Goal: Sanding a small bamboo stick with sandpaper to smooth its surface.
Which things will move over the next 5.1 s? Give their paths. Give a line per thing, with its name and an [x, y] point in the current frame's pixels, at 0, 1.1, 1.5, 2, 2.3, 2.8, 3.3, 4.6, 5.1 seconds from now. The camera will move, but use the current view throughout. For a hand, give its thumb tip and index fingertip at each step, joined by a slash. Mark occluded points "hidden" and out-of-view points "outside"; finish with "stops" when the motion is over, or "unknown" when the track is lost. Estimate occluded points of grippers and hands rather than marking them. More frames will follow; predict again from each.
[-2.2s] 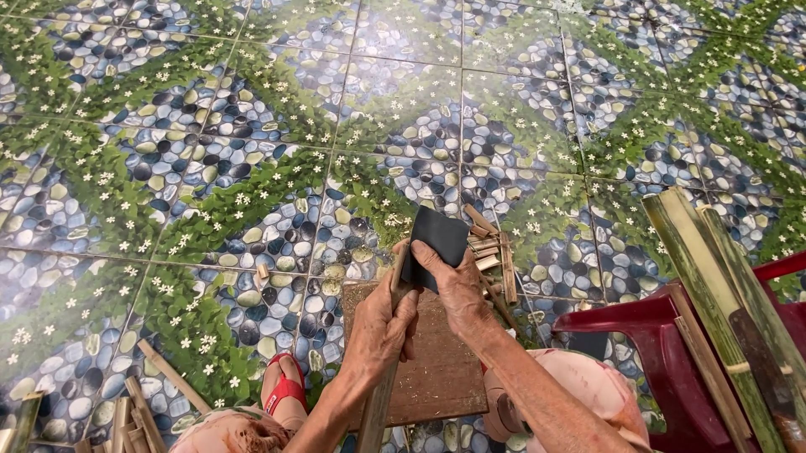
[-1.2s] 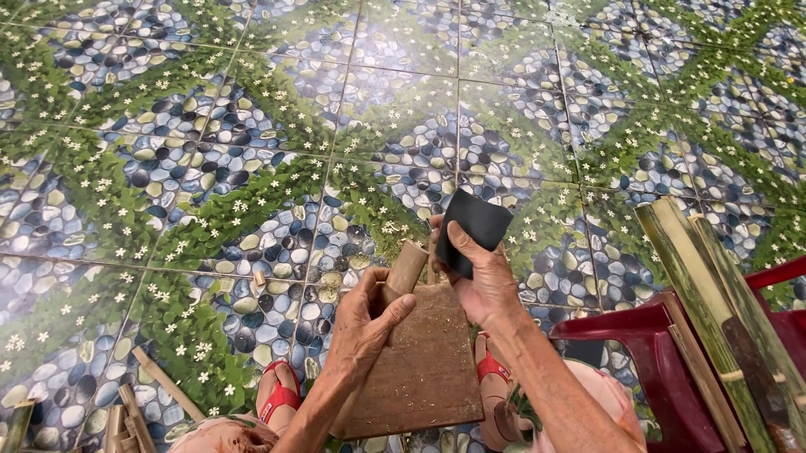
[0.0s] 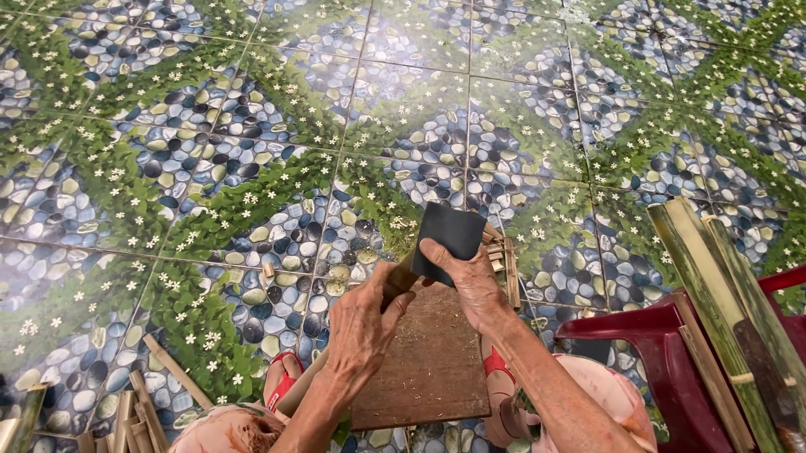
brown split bamboo stick: [354, 332] [359, 333] [356, 331] [358, 332] [361, 332] [356, 332] [374, 335] [371, 345] [370, 340]
right hand: [425, 248]/[429, 228] [432, 241]/[443, 218] [428, 246]/[431, 233] [431, 244]/[438, 222] [426, 250]/[432, 223] [433, 241]/[450, 216] [431, 239]/[438, 229] [439, 243]/[440, 213] [442, 238]/[435, 223]

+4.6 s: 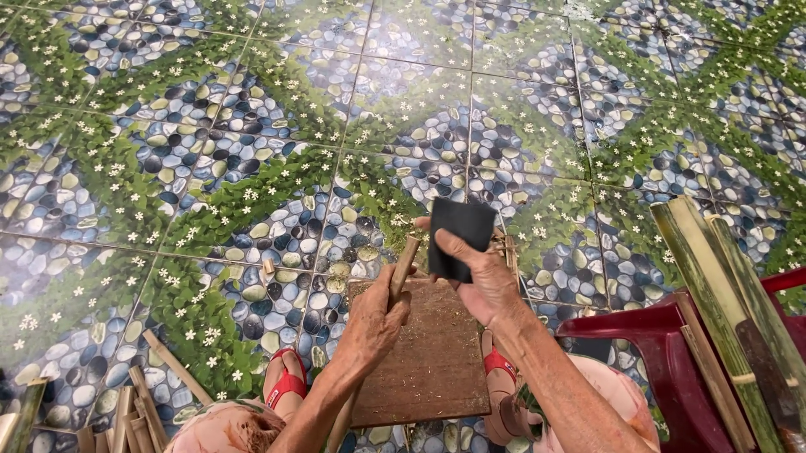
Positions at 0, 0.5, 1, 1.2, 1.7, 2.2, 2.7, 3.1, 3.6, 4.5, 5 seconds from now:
brown split bamboo stick: [371, 342] [370, 337] [365, 333] [366, 333] [360, 327] [370, 334] [390, 343] [381, 338] [371, 335] [346, 316] [339, 316]
black sandpaper piece: [460, 239] [462, 238] [446, 244] [450, 247] [449, 245] [458, 237] [461, 238] [463, 236] [465, 235] [448, 252] [443, 253]
left hand: [404, 296]/[412, 281] [406, 290]/[413, 280] [407, 294]/[406, 284] [406, 295]/[405, 282] [394, 292]/[405, 278] [415, 298]/[413, 281] [434, 299]/[435, 298] [421, 301]/[419, 265] [413, 294]/[415, 283] [367, 296]/[381, 279] [364, 296]/[381, 282]
right hand: [440, 240]/[442, 210] [443, 235]/[437, 221] [433, 241]/[409, 251] [430, 240]/[417, 257] [430, 243]/[427, 248] [437, 233]/[431, 241] [440, 233]/[426, 243] [445, 230]/[435, 244] [449, 226]/[444, 232] [413, 248]/[422, 238] [411, 240]/[419, 238]

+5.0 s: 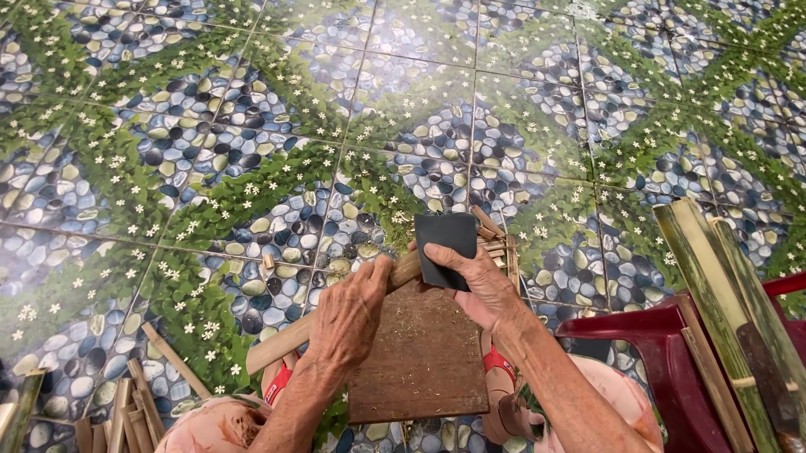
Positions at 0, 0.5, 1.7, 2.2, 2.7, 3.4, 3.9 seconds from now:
brown split bamboo stick: [340, 312] [361, 316] [375, 336] [381, 344] [362, 338] stops
black sandpaper piece: [446, 250] [453, 242] [456, 238] [452, 237] [457, 239] [438, 250] [439, 249]
left hand: [365, 293]/[382, 278] [394, 284]/[401, 281] [411, 276]/[402, 239] [424, 297]/[414, 248] [406, 281]/[411, 268] [412, 302]/[418, 317] [419, 300]/[403, 326]
right hand: [414, 237]/[422, 235] [437, 235]/[421, 249] [437, 234]/[430, 216] [433, 238]/[440, 218] [433, 225]/[423, 219] [427, 258]/[424, 255] [424, 257]/[420, 261]

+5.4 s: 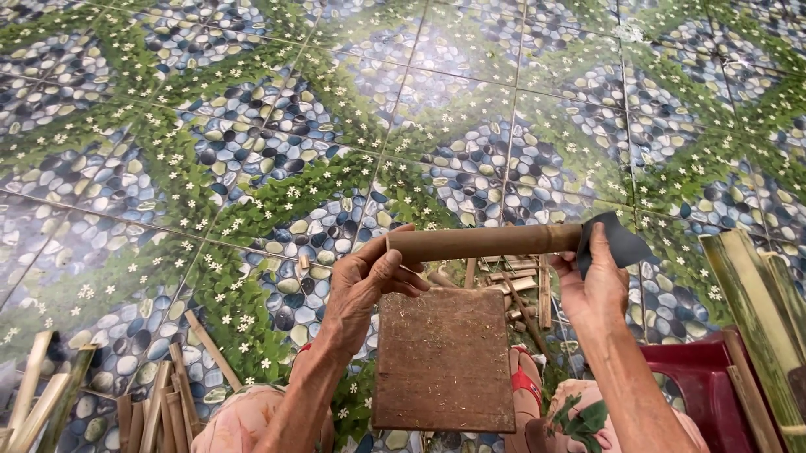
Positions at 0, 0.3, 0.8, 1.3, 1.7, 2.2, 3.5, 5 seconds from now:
brown split bamboo stick: [485, 242] [471, 235] [403, 246] [413, 324] [422, 332] [423, 357] [419, 361] [412, 358]
black sandpaper piece: [612, 244] [596, 242] [520, 259] [509, 251] [493, 259] [488, 256] [493, 257] [489, 262]
left hand: [396, 251]/[411, 230] [369, 241]/[384, 226] [356, 231]/[371, 219] [432, 267]/[441, 276] [453, 283]/[454, 292] [463, 302]/[462, 294] [466, 307]/[470, 291] [459, 306]/[457, 305]
right hand: [599, 224]/[589, 241] [582, 224]/[572, 239] [501, 248]/[507, 255] [477, 240]/[488, 237] [476, 262]/[474, 241] [470, 254]/[469, 243] [475, 251]/[478, 232] [471, 264]/[469, 241]

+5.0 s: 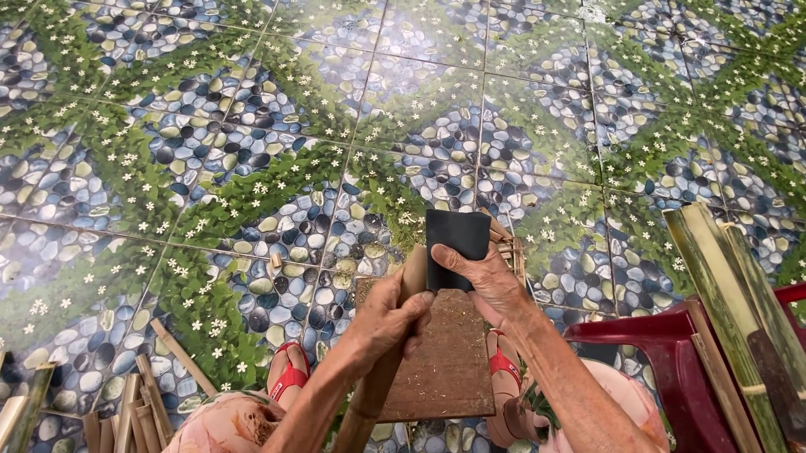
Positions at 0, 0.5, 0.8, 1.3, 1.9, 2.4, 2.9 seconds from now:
brown split bamboo stick: [384, 352] [383, 351] [385, 351] [389, 353] [393, 350] [388, 339] [366, 336]
black sandpaper piece: [457, 249] [458, 249] [461, 249] [456, 244] [475, 237] [473, 239] [454, 256]
left hand: [429, 295]/[427, 295] [433, 293]/[427, 298] [431, 292]/[433, 287] [434, 298]/[436, 294] [434, 292]/[432, 294] [431, 292]/[436, 287] [419, 297]/[411, 287]
right hand: [438, 252]/[437, 229] [442, 252]/[438, 241] [442, 253]/[436, 236] [440, 243]/[437, 230] [459, 231]/[456, 230] [456, 235]/[452, 233] [435, 256]/[431, 262]

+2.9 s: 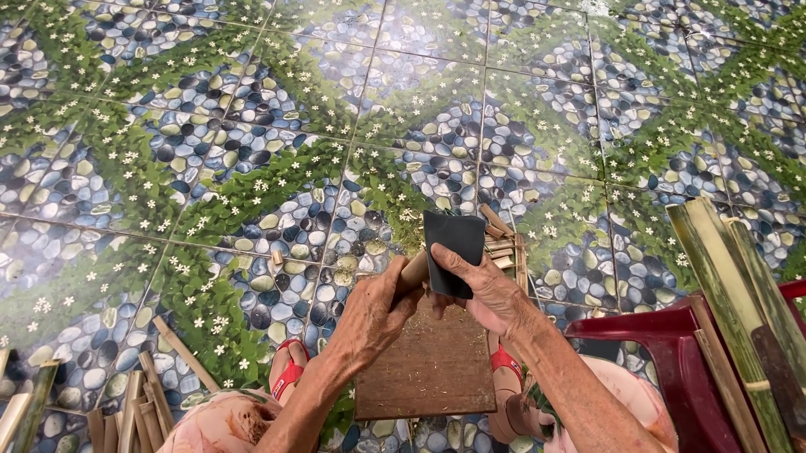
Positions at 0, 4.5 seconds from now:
brown split bamboo stick: [365, 333] [419, 317]
black sandpaper piece: [453, 253] [459, 235]
left hand: [418, 294]/[410, 285] [359, 338]/[330, 277]
right hand: [434, 253]/[430, 260] [453, 239]/[441, 234]

